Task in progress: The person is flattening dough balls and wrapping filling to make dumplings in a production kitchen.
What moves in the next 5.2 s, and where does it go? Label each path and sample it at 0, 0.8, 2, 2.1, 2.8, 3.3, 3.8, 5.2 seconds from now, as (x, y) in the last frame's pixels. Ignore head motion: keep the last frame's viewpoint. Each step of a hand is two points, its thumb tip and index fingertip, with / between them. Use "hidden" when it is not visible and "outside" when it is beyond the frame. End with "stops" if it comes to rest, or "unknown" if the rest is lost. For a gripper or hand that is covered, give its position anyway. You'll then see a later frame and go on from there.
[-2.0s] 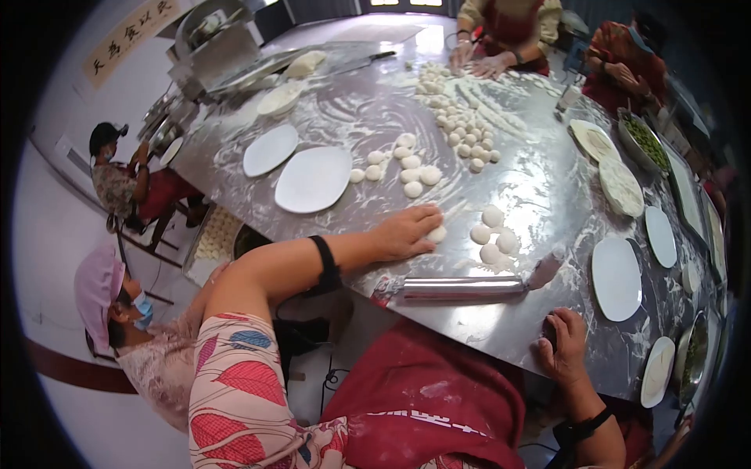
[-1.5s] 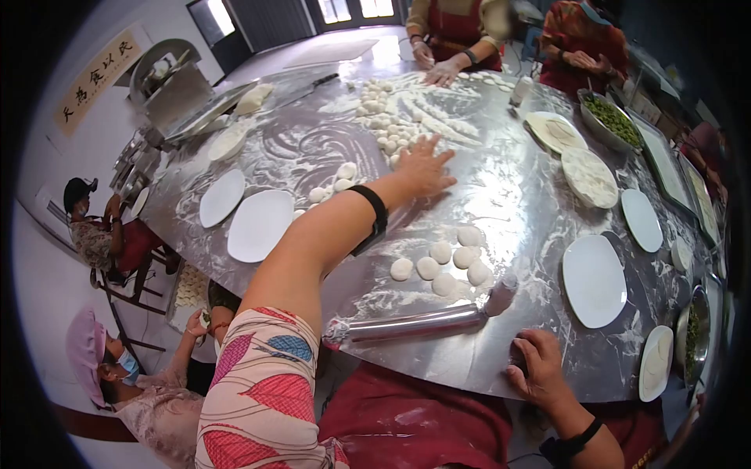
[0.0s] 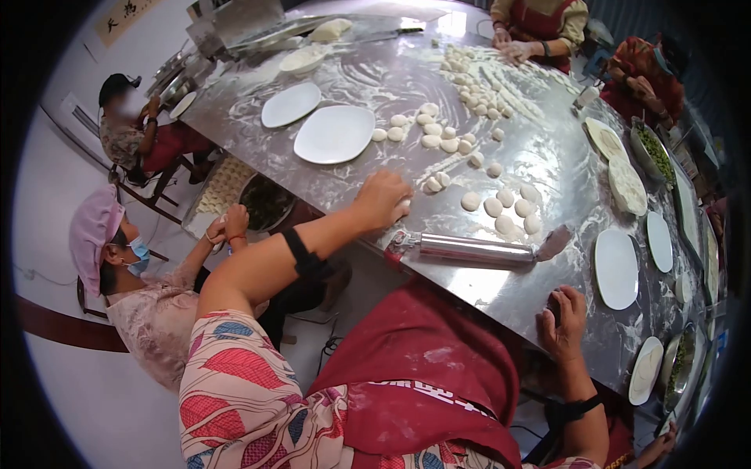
dough ball: (404, 206) hidden (470, 183) stops
dough ball: (441, 179) (441, 179) (472, 192) (470, 192) (498, 200) (497, 197) (456, 197) (439, 178)
dough ball: (432, 185) (432, 185) (452, 190) (449, 189) (386, 180) (386, 180) (386, 180) hidden
left hand: (406, 213)/(407, 195) (438, 201)/(422, 164) (456, 197)/(462, 184) (454, 191)/(460, 179) (383, 203)/(374, 188) (427, 187)/(429, 175) (442, 208)/(449, 179) (435, 182)/(441, 165)
right hand: (547, 311)/(558, 294) (551, 311)/(560, 294) (466, 189)/(465, 179) (465, 189)/(462, 178) (503, 192)/(492, 183) (499, 193)/(494, 179) (452, 200)/(463, 164) (569, 332)/(572, 321)

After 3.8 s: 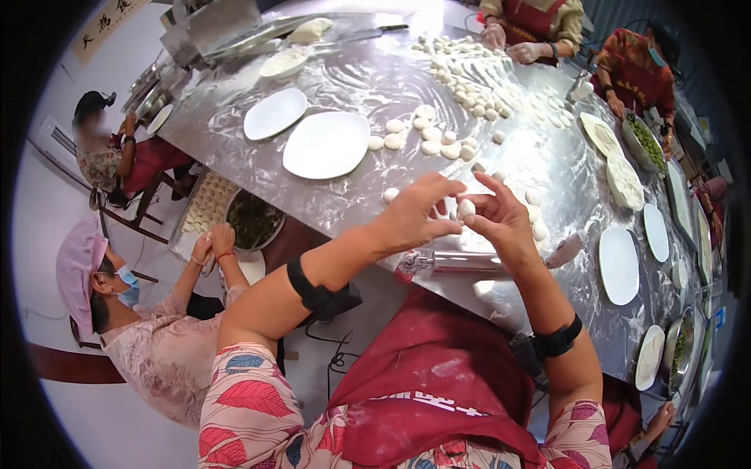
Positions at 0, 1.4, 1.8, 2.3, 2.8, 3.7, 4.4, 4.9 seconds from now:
dough ball: (466, 210) (443, 187) (448, 187) (455, 186) (452, 186) hidden hidden (425, 196)
dough ball: (391, 196) hidden hidden (429, 177) hidden hidden hidden (393, 195)
left hand: (458, 228)/(464, 196) (441, 193)/(446, 174) (449, 192)/(454, 181) (433, 188)/(435, 177) (455, 194)/(455, 180) (466, 177)/(458, 152) (434, 191)/(419, 155) (397, 225)/(391, 182)
right hand: (468, 218)/(475, 177) (580, 333)/(583, 323) (574, 326)/(580, 313) stops

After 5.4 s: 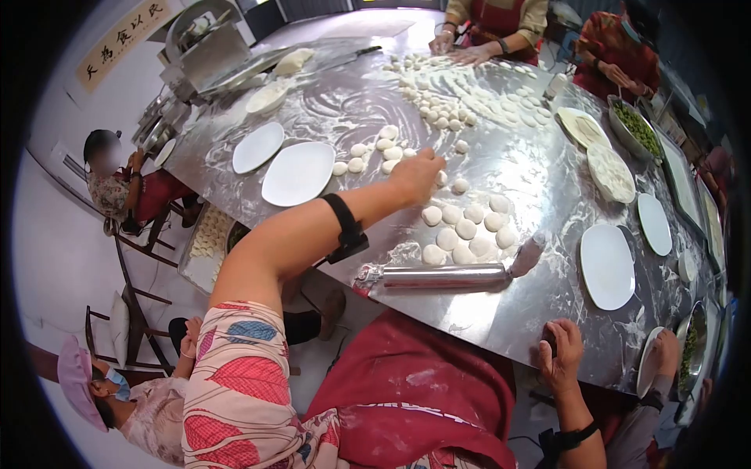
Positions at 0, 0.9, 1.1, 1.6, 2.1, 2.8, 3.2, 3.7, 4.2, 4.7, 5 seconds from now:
dough ball: (440, 178) (369, 223) (371, 223) (375, 223) hidden hidden hidden hidden hidden hidden hidden
dough ball: hidden hidden hidden hidden hidden hidden (373, 221) (349, 213) (329, 235) (323, 238) (331, 239)
left hand: (435, 186)/(440, 168) (376, 197)/(366, 194) (404, 219)/(393, 182) (397, 223)/(381, 191) (438, 179)/(423, 155) (461, 192)/(462, 179) (382, 230)/(387, 203) (350, 222)/(344, 199) (330, 245)/(330, 226) (339, 253)/(323, 205) (364, 255)/(347, 197)

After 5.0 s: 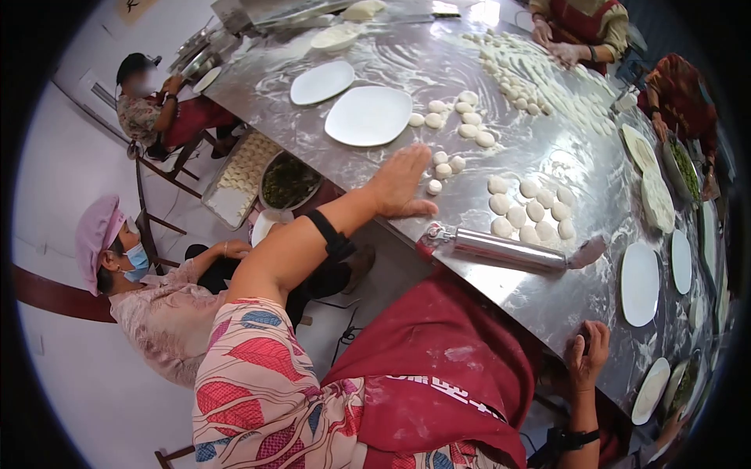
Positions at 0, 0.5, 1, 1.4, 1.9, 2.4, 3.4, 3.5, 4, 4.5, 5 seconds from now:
dough ball: (405, 188) (417, 192) (428, 197) (464, 217) stops
dough ball: (434, 186) (435, 187) (422, 186) (411, 186) hidden hidden hidden (432, 193) (432, 193) (432, 193) (444, 190)
dough ball: (442, 170) (442, 170) (442, 170) (442, 170) (442, 170) (429, 168) hidden hidden (420, 180) (420, 180) (432, 179)
dough ball: (440, 157) (440, 157) (440, 157) (440, 157) (440, 157) (440, 157) (440, 157) (440, 157) (399, 174) hidden hidden
left hand: (435, 212)/(426, 150) (441, 200)/(438, 180) (421, 196)/(416, 189) (421, 197)/(417, 170) (452, 190)/(431, 145) (434, 175)/(420, 166) (448, 190)/(428, 144) (453, 175)/(437, 138) (402, 178)/(400, 166) (431, 203)/(422, 151) (438, 202)/(442, 179)

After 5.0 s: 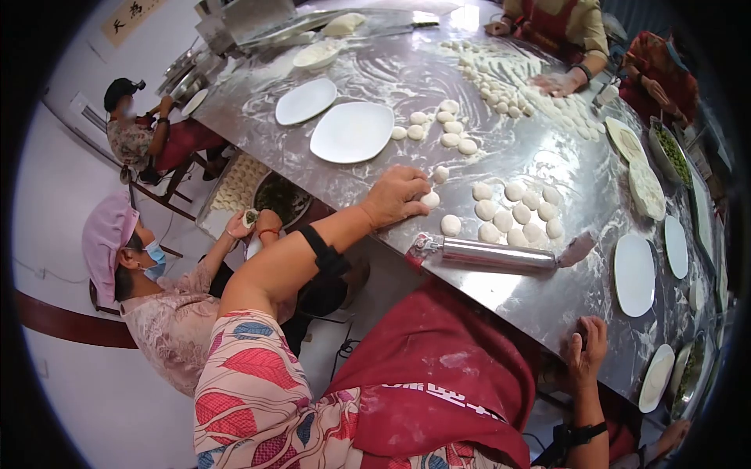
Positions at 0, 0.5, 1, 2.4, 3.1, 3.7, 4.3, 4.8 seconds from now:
dough ball: (440, 175) (440, 175) (415, 168) hidden hidden (454, 170) stops
flattened dough piece: hidden (597, 203) (597, 203) (597, 203) (597, 203) (597, 203) (597, 204) (564, 188)
left hand: (424, 213)/(426, 190) (441, 196)/(433, 169) (419, 176)/(414, 167) (419, 229)/(412, 180) (466, 153)/(452, 132) (506, 161)/(500, 135) (446, 217)/(427, 190) (495, 203)/(484, 188)
right hand: (578, 335)/(585, 320) (578, 334)/(586, 321) (578, 334)/(587, 321) (577, 335)/(585, 322) (578, 333)/(585, 322) (580, 332)/(587, 320) (607, 209)/(614, 200) (593, 257)/(598, 235)

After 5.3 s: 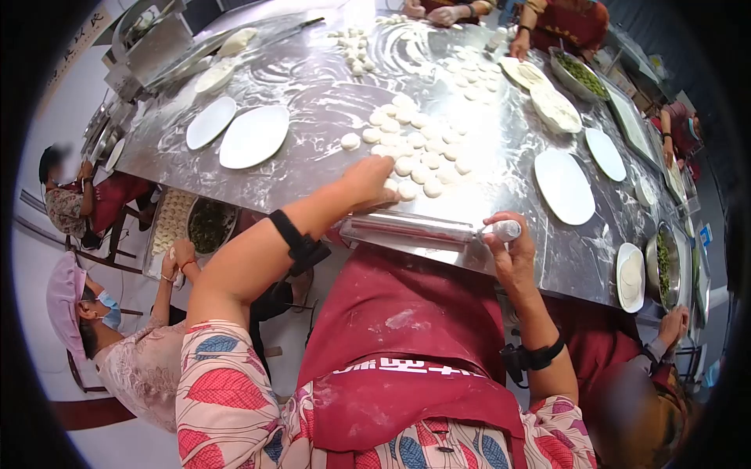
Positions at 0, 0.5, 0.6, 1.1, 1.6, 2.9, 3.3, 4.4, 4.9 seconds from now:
large white squarish plate: (253, 137) (253, 137) (253, 137) (255, 132) (305, 133) stops
left hand: (395, 196)/(385, 173) (402, 180)/(386, 164) (372, 159)/(357, 150) (257, 155)/(258, 153) (341, 175)/(335, 176) (427, 196)/(428, 181) (435, 200)/(435, 180) (443, 189)/(447, 190) (432, 183)/(429, 180)
right hand: (488, 233)/(495, 221) (487, 232)/(493, 222) (486, 234)/(493, 224) (486, 227)/(495, 215) (485, 218)/(495, 207) (530, 178)/(502, 170) (493, 220)/(496, 210) (488, 221)/(492, 219) (489, 213)/(494, 211)

